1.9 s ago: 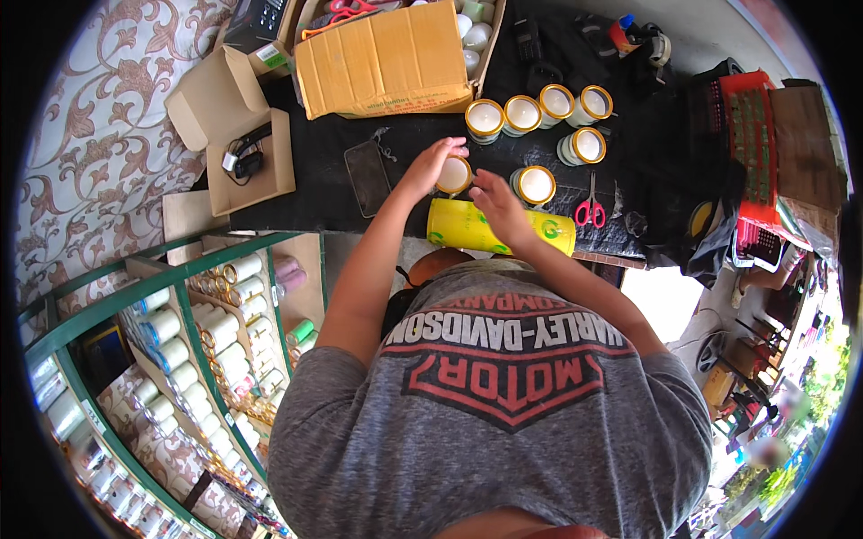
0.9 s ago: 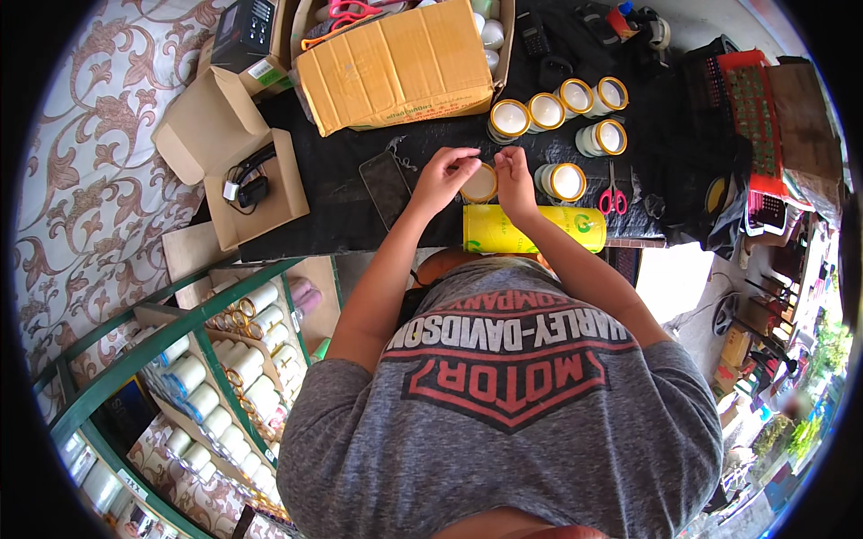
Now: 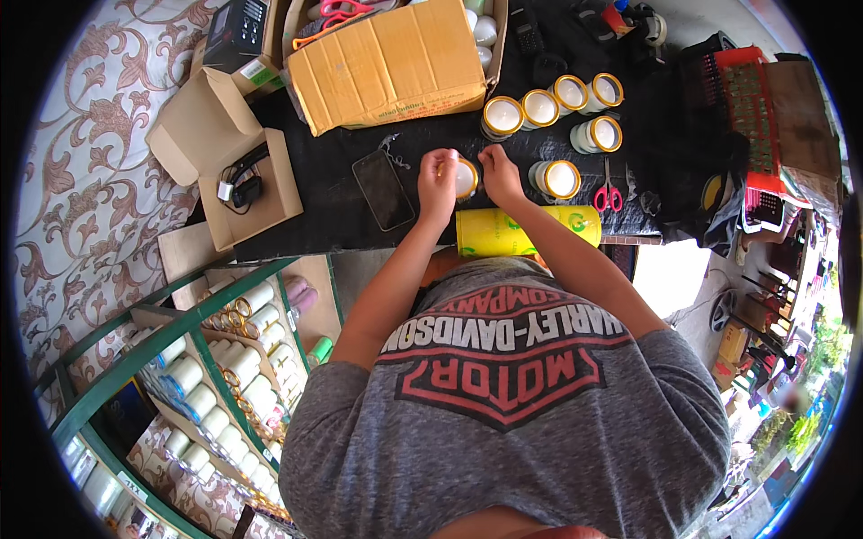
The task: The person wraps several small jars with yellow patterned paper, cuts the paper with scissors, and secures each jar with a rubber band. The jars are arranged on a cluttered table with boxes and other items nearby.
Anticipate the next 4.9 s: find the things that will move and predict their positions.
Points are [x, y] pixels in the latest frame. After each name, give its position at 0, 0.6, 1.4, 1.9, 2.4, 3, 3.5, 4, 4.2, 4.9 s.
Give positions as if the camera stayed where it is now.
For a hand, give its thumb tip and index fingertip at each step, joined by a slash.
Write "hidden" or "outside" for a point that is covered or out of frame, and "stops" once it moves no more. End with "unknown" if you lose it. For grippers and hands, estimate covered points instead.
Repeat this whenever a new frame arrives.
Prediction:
white jar with yellow rim: [461, 178] [459, 165] [452, 172] [455, 180] [435, 164] [445, 179] [442, 179] [441, 183] [441, 181] [426, 147]
left hand: [450, 152]/[450, 156] [426, 153]/[427, 149] [476, 185]/[442, 148] [468, 195]/[454, 155] [458, 166]/[417, 144] [460, 192]/[436, 154] [462, 190]/[433, 163] [461, 196]/[429, 166] [460, 188]/[433, 161] [434, 153]/[432, 137]
right hand: [480, 155]/[484, 155] [478, 151]/[478, 158] [479, 145]/[472, 160] [462, 139]/[465, 151] [459, 138]/[463, 156] [458, 156]/[463, 163] [457, 144]/[467, 148] [456, 165]/[462, 161] [453, 159]/[452, 153] [622, 159]/[622, 147]

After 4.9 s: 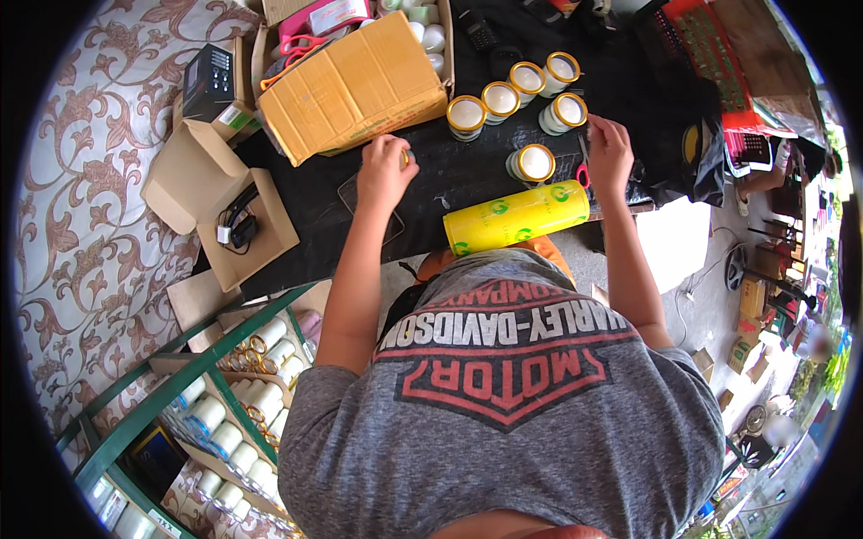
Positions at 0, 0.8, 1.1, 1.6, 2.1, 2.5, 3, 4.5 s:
white jar with yellow rim: [533, 163] [527, 167] [481, 182] stops
white jar with yellow rim: [565, 113] [556, 143] [549, 153] [575, 154] stops
white jar with yellow rim: [467, 116] [467, 116] [467, 116] [473, 118] [530, 163] [555, 161] stops
white jar with yellow rim: [500, 101] [500, 101] [500, 101] [495, 110] [590, 134] [557, 117] [482, 108] [480, 105]
left hand: [411, 163]/[406, 148] [529, 185]/[523, 146] [489, 199]/[476, 159] [482, 134]/[461, 103] [516, 188]/[511, 146] [508, 195]/[502, 149] [510, 197]/[495, 154] [508, 219]/[514, 188]
right hand: [591, 131]/[588, 120] [546, 160]/[560, 125] [537, 175]/[544, 134] [501, 121]/[481, 93] [591, 153]/[588, 116] [560, 134]/[551, 96] [494, 129]/[473, 98] [563, 201]/[560, 194]

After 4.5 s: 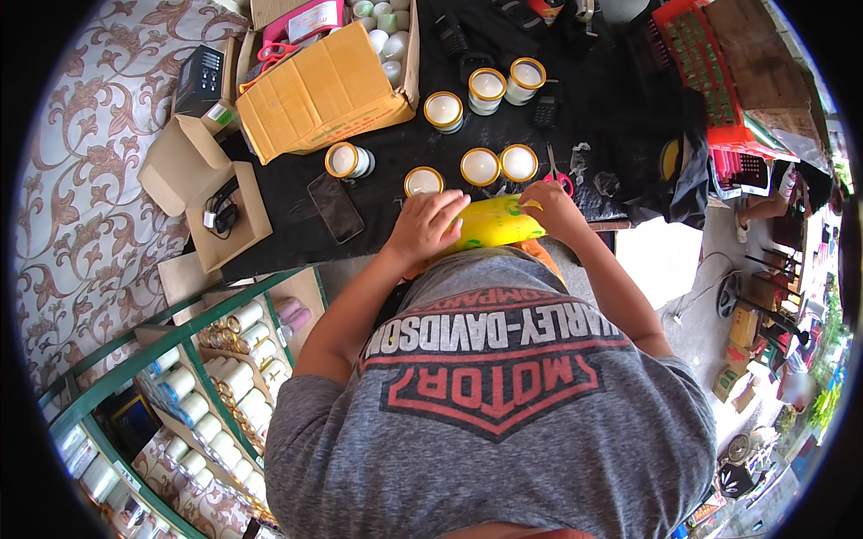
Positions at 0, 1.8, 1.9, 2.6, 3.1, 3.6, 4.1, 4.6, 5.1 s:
left hand: [461, 226]/[465, 196] [499, 228]/[495, 214] [493, 219]/[491, 212] [469, 238]/[460, 230] [472, 232]/[461, 218] [443, 243]/[434, 237] [432, 246]/[418, 239] [418, 247]/[408, 241] [414, 233]/[406, 231]
right hand: [525, 211]/[523, 204] [522, 205]/[524, 201] [525, 203]/[527, 199] [507, 211]/[504, 206] [506, 210]/[509, 204] [505, 210]/[508, 204] [516, 216]/[518, 209] [527, 221]/[529, 216] [548, 217]/[547, 210]

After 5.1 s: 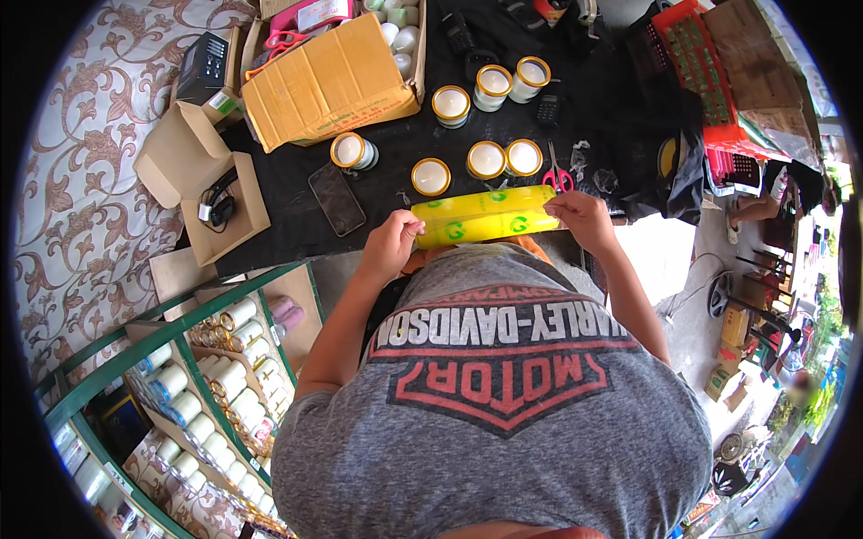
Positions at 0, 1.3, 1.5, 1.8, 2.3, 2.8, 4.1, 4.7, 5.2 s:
left hand: [419, 224]/[411, 222] [419, 199]/[414, 194] [436, 223]/[435, 225] [442, 229]/[441, 228] [440, 236]/[436, 236] [438, 236]/[433, 236] [421, 215]/[410, 222] [397, 177]/[391, 180] [396, 152]/[393, 158]
right hand: [551, 210]/[550, 204] [545, 176]/[543, 173] [547, 182]/[547, 175] [489, 180]/[476, 144] [448, 191]/[426, 142] [466, 188]/[453, 121] [563, 207]/[567, 204] [546, 147]/[551, 143] [525, 135]/[528, 139]

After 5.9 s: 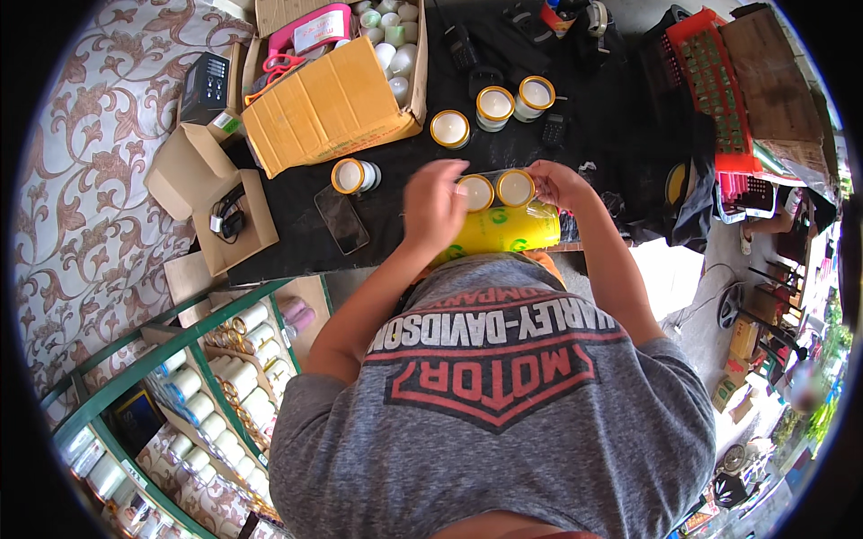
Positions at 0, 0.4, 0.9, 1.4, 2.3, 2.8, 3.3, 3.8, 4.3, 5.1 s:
pink-handled scissors: [559, 195] [559, 195] [576, 196] [585, 223] [518, 230] [504, 240] [491, 237] [455, 245] [411, 281] [465, 264]
left hand: [461, 188]/[463, 166] [522, 209]/[541, 183] [522, 203]/[542, 182] [523, 204]/[543, 182] [527, 203]/[543, 179] [522, 194]/[542, 175] [521, 192]/[544, 174] unknown
right hand: [527, 167]/[529, 172] [560, 194]/[569, 188] [570, 206]/[578, 204] [584, 244]/[590, 203] [534, 240]/[533, 210] [523, 243]/[527, 215] [510, 241]/[514, 217] [479, 244]/[481, 223] [426, 274]/[429, 244] [471, 242]/[480, 261]

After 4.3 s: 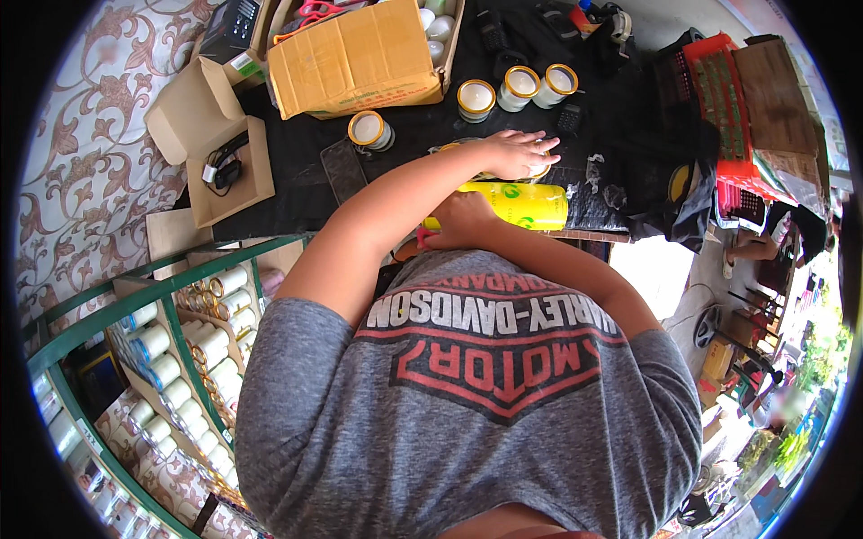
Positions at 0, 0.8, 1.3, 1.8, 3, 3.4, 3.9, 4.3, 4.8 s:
pink-handled scissors: [425, 236] [489, 217] [486, 213] [483, 210] [485, 213] [481, 201] [478, 187] [479, 180] [587, 178]
left hand: [530, 171]/[557, 161] [463, 183]/[461, 139] stops
right hand: [430, 242]/[435, 213] [481, 212]/[485, 236] [477, 204]/[483, 223] [473, 201]/[481, 227] [479, 208]/[484, 228] [473, 191]/[480, 212] [473, 176]/[477, 198] [475, 167]/[477, 193] [581, 180]/[580, 186]

